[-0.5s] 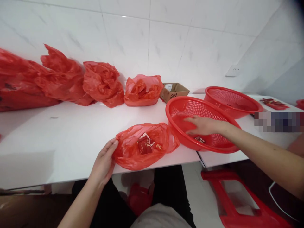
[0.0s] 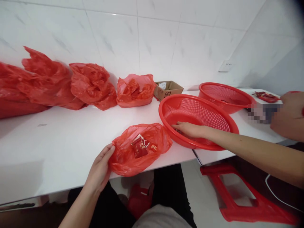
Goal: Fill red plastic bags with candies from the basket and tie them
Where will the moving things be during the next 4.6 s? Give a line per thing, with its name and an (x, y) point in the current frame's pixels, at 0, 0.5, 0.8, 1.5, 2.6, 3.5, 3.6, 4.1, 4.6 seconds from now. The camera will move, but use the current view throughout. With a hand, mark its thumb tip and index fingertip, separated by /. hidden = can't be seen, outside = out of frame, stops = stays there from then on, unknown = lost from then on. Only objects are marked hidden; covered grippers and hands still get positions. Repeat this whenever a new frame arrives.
red plastic bag: (140, 150) (139, 151) (139, 151) (135, 151) (137, 150) (110, 164) (107, 161) (122, 129) (105, 147)
dark red candy with white lettering: (178, 131) (176, 127) (179, 107) (129, 150) (129, 150) (105, 157) (104, 158) hidden hidden
red wrapped candy: hidden hidden hidden hidden (187, 130) (111, 168) (110, 167) hidden hidden
left hand: (116, 146)/(117, 145) (116, 147)/(117, 144) (113, 147)/(115, 145) (108, 148)/(111, 146) (110, 149)/(112, 148) (73, 152)/(75, 150) (61, 143)/(63, 142) (42, 110)/(38, 113) (37, 78)/(57, 77)

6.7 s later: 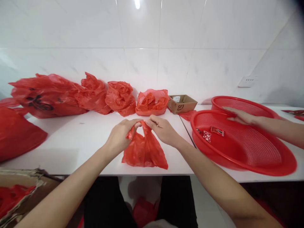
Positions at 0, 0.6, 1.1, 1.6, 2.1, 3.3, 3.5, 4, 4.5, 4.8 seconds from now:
red plastic bag: (144, 151) (144, 144) (149, 140) (148, 143) (139, 145) (150, 143) (150, 145) (154, 146) (160, 147) (137, 137)
left hand: (136, 126)/(140, 125) (136, 129)/(138, 133) (140, 130)/(140, 133) (138, 135)/(138, 137) (125, 137)/(125, 143) (130, 141)/(131, 143) (126, 133)/(125, 128) (141, 148)/(136, 158) (158, 139)/(156, 134) (129, 125)/(132, 128)
right hand: (148, 121)/(152, 129) (148, 138)/(151, 136) (160, 133)/(160, 131) (154, 135)/(162, 134) (156, 126)/(160, 131) (163, 119)/(163, 122) (162, 120)/(162, 120) (165, 117)/(168, 121) (167, 117)/(169, 120) (161, 121)/(160, 120)

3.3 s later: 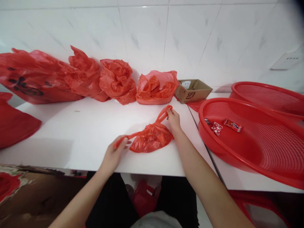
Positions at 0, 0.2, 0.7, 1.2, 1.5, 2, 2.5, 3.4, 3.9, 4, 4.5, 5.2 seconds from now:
red plastic bag: (151, 138) (150, 139) (156, 142) (162, 142) (135, 134) outside (48, 119) (86, 109) stops
red plastic bag: hidden hidden hidden hidden hidden hidden hidden hidden (171, 68) (162, 48) (143, 128) (147, 156)
open red bag of spare bags: (157, 88) (157, 88) (157, 88) (157, 88) (157, 88) (157, 88) (157, 88) (155, 92) (156, 95) (158, 93) (158, 91) (158, 91)
left hand: (125, 137)/(128, 139) (119, 129)/(119, 122) (139, 147)/(133, 158) (160, 136)/(158, 129) (121, 119)/(125, 125) outside (44, 110)/(51, 108) (141, 122)/(143, 114) (153, 112)/(155, 104) (153, 107)/(155, 99) (127, 122)/(133, 119) (149, 146)/(148, 136)
right hand: (167, 110)/(168, 114) (166, 111)/(166, 111) (171, 107)/(174, 113) (173, 108)/(175, 112) (165, 113)/(164, 112) unknown

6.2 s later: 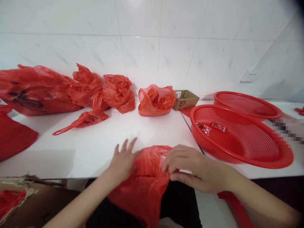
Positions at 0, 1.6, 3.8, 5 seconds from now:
red plastic bag: (145, 181) (166, 159) (150, 138) hidden
red and white patterned candy packet: (206, 130) (207, 114) (156, 140) hidden
small dark wrapped candy: (199, 125) (199, 125) (211, 134) hidden
small brown and white candy: hidden (223, 147) (223, 147) (214, 141)
left hand: (132, 160)/(139, 148) (137, 128)/(138, 120) (135, 137)/(130, 122) unknown
right hand: (173, 178)/(174, 181) (207, 115)/(208, 113) (213, 134)/(212, 133) (212, 141)/(213, 143)

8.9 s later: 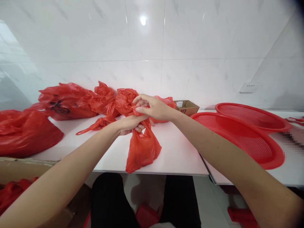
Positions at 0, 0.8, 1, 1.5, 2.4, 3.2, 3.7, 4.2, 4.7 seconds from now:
red plastic bag: (143, 149) (142, 146) (143, 146) (144, 143) (148, 142) (149, 139) (149, 140) (131, 135) (120, 130)
left hand: (154, 115)/(153, 126) (141, 133)/(147, 133) (135, 127)/(144, 122) (127, 129)/(129, 137) (139, 131)/(139, 134) (134, 132)/(134, 134) (138, 124)/(139, 122) (129, 129)/(125, 131) unknown
right hand: (139, 110)/(135, 107) (146, 117)/(141, 118) (142, 125)/(138, 122) (160, 129)/(161, 132) (150, 130)/(152, 131) (160, 127)/(160, 128) (161, 126)/(160, 126) stops

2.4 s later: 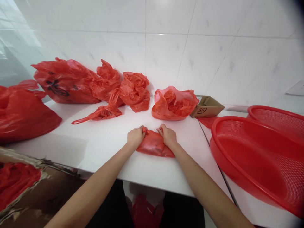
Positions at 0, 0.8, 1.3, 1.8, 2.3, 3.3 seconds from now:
red plastic bag: (154, 144) (155, 139) (156, 140) (135, 135) (121, 126) (102, 114)
left hand: (145, 129)/(144, 132) (138, 128)/(139, 131) (144, 121)/(146, 117) (132, 128)/(128, 130) unknown
right hand: (158, 129)/(160, 131) (171, 127)/(170, 127) (172, 126)/(171, 125) (173, 124)/(174, 124) (172, 125)/(173, 124) (171, 125)/(172, 125)

